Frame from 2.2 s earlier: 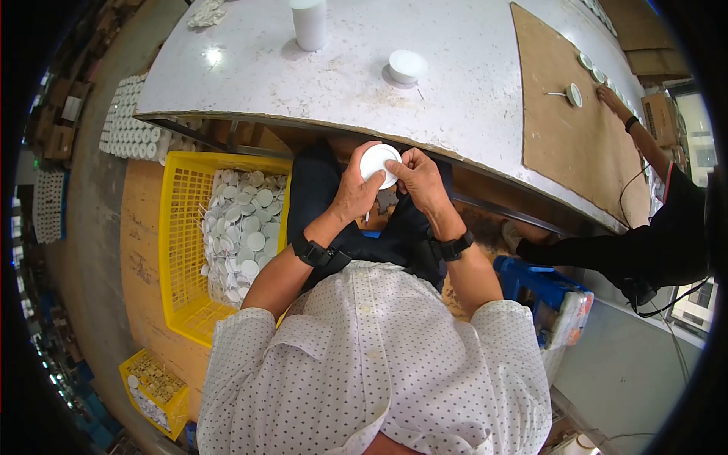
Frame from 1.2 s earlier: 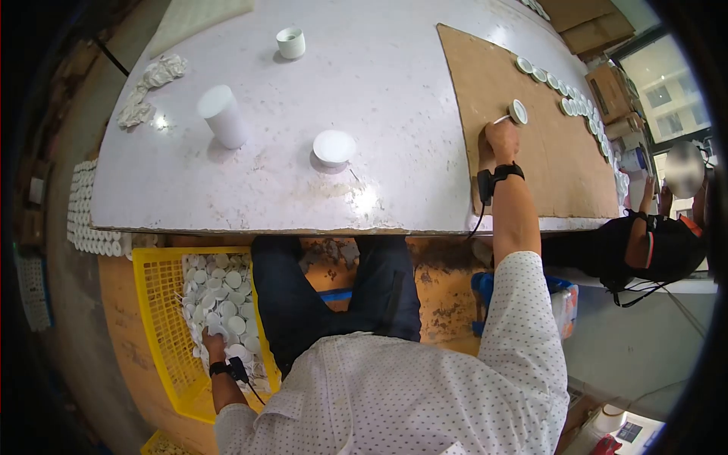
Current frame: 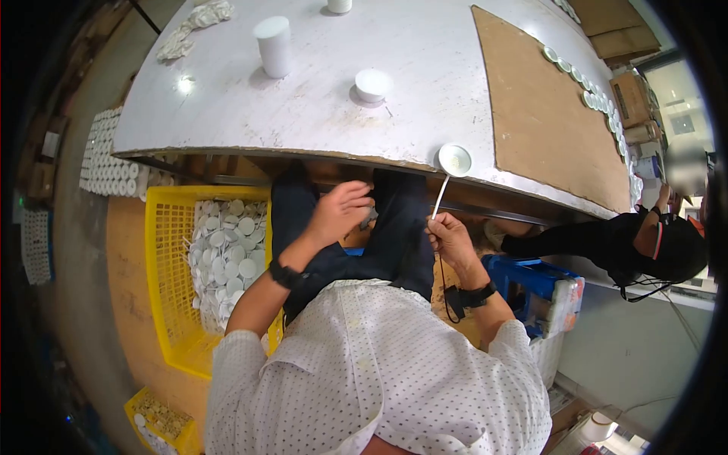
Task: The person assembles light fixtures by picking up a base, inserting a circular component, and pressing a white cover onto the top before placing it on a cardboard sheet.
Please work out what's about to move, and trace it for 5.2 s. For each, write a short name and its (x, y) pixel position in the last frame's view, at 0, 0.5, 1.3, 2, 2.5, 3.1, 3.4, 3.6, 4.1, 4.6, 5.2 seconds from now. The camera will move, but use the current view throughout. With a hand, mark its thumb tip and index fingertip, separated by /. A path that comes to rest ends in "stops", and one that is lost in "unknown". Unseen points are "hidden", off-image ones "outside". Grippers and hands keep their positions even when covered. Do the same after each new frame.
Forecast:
round light fixture base with wire: (454, 160) (374, 182) (319, 193) (349, 183) (352, 186) (353, 191) (352, 189) (313, 188) (217, 261) hidden hidden
round light fixture base with wire: hidden hidden hidden hidden hidden (565, 107) (565, 107) (565, 107) (562, 100) (562, 102) (524, 91)
white disc cover: hidden hidden (390, 87) (379, 171) (354, 181) (355, 185) (346, 189) (306, 191) hidden hidden hidden
left hand: (363, 210)/(360, 184) (387, 200)/(365, 165) (343, 209)/(321, 176) (366, 199)/(349, 162) (360, 187)/(351, 165) (355, 191)/(350, 169) (342, 179)/(345, 171) (298, 182)/(300, 175) (218, 266)/(208, 261) (205, 279)/(200, 274) (233, 250)/(229, 242)
right hand: (430, 221)/(430, 222) (378, 251)/(380, 252) (394, 87)/(399, 98) (394, 181)/(391, 168) (377, 202)/(363, 180) (371, 208)/(361, 189) (368, 211)/(361, 192) (421, 160)/(421, 144) (535, 111)/(535, 104) (538, 110)/(541, 101) (510, 139)/(510, 133)

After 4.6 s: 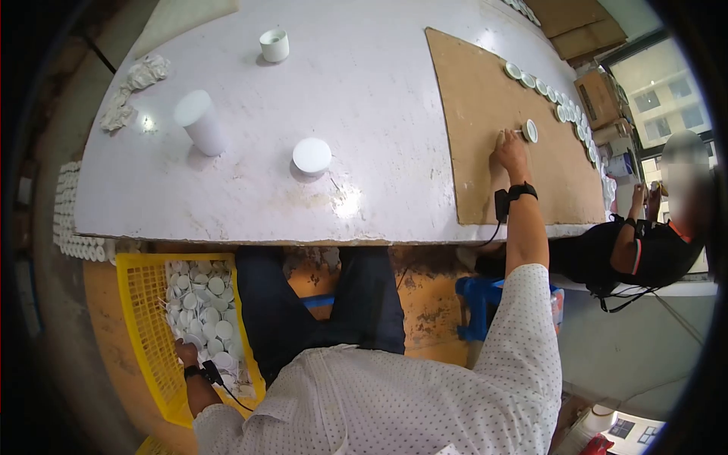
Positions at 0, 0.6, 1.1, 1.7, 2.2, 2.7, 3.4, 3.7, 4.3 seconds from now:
round light fixture base with wire: (529, 131) (487, 138) (445, 183) (443, 230) (337, 287) (298, 312) (280, 318) stops
white disc cover: hidden hidden hidden hidden hidden (310, 155) (309, 154) (321, 154) (342, 200)
left hand: (186, 344)/(180, 338) (207, 317)/(201, 308) (226, 296)/(224, 288) (325, 301)/(323, 281) (358, 288)/(333, 249) (329, 293)/(302, 258) (310, 300)/(285, 269) stops
right hand: (502, 140)/(505, 128) (473, 188)/(472, 179) (456, 226)/(462, 223) (428, 265)/(423, 264) (359, 312)/(355, 309) (355, 223)/(363, 217) (324, 149)/(336, 158) (338, 148)/(339, 157) (352, 193)/(356, 188)

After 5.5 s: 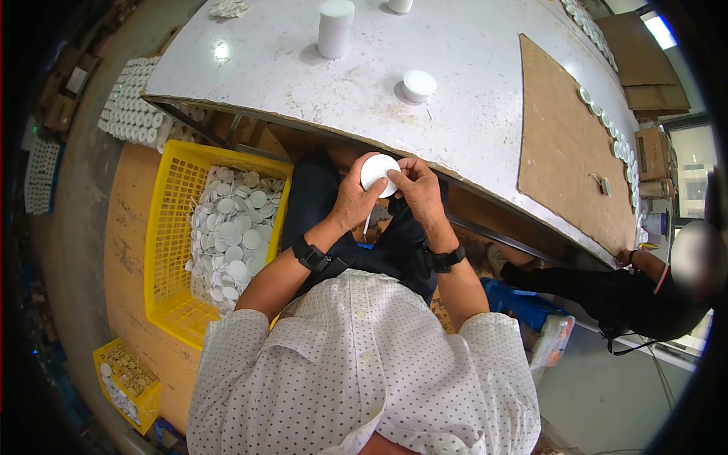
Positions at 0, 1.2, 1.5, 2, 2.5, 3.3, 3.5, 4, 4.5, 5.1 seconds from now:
round light fixture base with wire: (380, 176) (247, 199) hidden hidden hidden hidden hidden hidden hidden hidden
round light fixture base with wire: (604, 185) (604, 185) (604, 185) (604, 185) (607, 183) (547, 168) (494, 162) (422, 175) (420, 182) (417, 187)
white disc cover: (380, 174) (247, 198) hidden hidden hidden hidden hidden hidden hidden hidden
left hand: (385, 180)/(377, 156) (248, 200)/(238, 190) (208, 246)/(198, 241) (256, 251)/(252, 245) (253, 253)/(250, 249) (356, 190)/(357, 178) (417, 196)/(414, 169) (425, 196)/(416, 155) (420, 199)/(414, 161) unknown
right hand: (391, 171)/(395, 167) (454, 176)/(452, 177) (490, 178)/(487, 181) (568, 175)/(569, 175) (589, 174)/(589, 182) (512, 200)/(510, 204) (451, 212)/(452, 216) (389, 240)/(393, 236) (440, 198)/(438, 174) (422, 190)/(423, 171)

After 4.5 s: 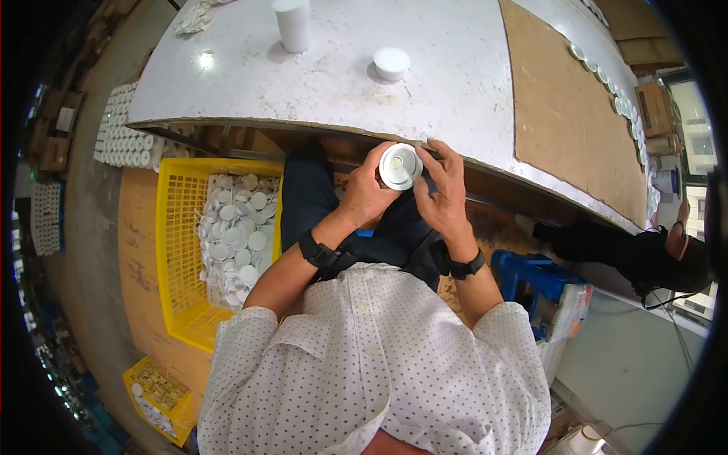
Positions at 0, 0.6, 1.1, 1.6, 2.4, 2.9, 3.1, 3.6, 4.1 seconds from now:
round light fixture base with wire: (399, 166) (392, 174) (394, 173) (394, 171) (392, 177) (394, 179) (394, 178) (366, 178) (338, 181)
right hand: (427, 179)/(420, 155) (406, 173)/(404, 154) (404, 167)/(411, 151) (408, 167)/(408, 152) (407, 170)/(409, 158) (406, 172)/(410, 162) (407, 172)/(412, 161) (418, 90)/(426, 96) (412, 60)/(416, 72)

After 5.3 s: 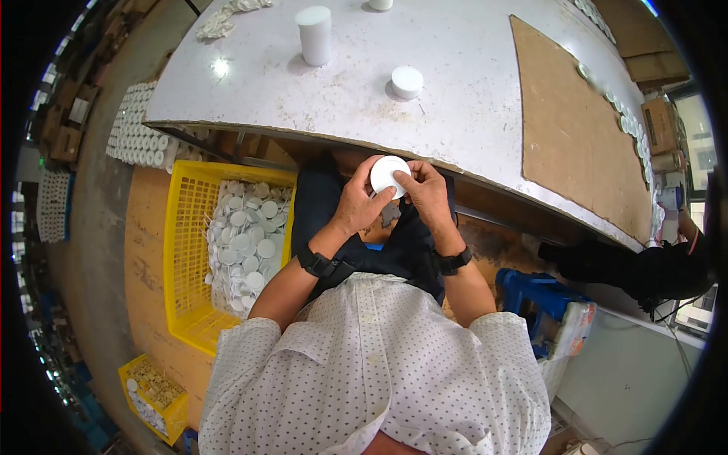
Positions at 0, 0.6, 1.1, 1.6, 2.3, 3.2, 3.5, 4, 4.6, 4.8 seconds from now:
round light fixture base with wire: (390, 177) (376, 181) (271, 193) hidden hidden hidden hidden hidden hidden hidden
white disc cover: (390, 175) (379, 180) (272, 192) hidden hidden hidden hidden hidden hidden hidden
left hand: (393, 190)/(384, 158) (374, 189)/(370, 162) (264, 185)/(262, 182) (253, 241)/(248, 237) (285, 202)/(289, 196) (301, 83)/(308, 84) (300, 78)/(300, 70) (303, 91)/(298, 80) stops
right hand: (397, 172)/(401, 170) (381, 178)/(396, 182) (432, 160)/(434, 160) (461, 150)/(464, 150) (475, 147)/(475, 148) (466, 147)/(467, 147) (466, 147)/(468, 147) (398, 93)/(421, 56) (312, 44)/(311, 5) (311, 43)/(307, 6)

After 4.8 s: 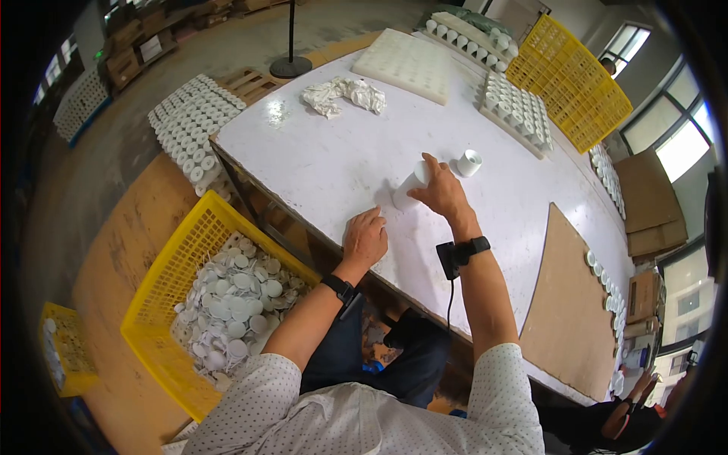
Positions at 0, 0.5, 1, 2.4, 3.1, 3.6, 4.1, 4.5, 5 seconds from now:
stack of white disc covers: (420, 175) (421, 172) (473, 226) (471, 254) stops
brown cardboard sheet: (572, 309) (572, 309) (572, 309) (572, 309) (572, 309) (572, 309) (568, 323) (564, 322) (562, 325)
left hand: (381, 230)/(382, 221) (381, 227)/(381, 224) (381, 226)/(380, 224) (476, 269)/(475, 235) (429, 250)/(428, 237) (425, 250)/(425, 241) (424, 251)/(425, 246) stops
right hand: (413, 193)/(426, 155) (416, 190)/(426, 153) (466, 237)/(481, 202) (495, 312)/(500, 308) (494, 316)/(498, 311) (498, 324)/(506, 317) (523, 344)/(539, 346) (516, 344)/(534, 345) (508, 346)/(528, 347)

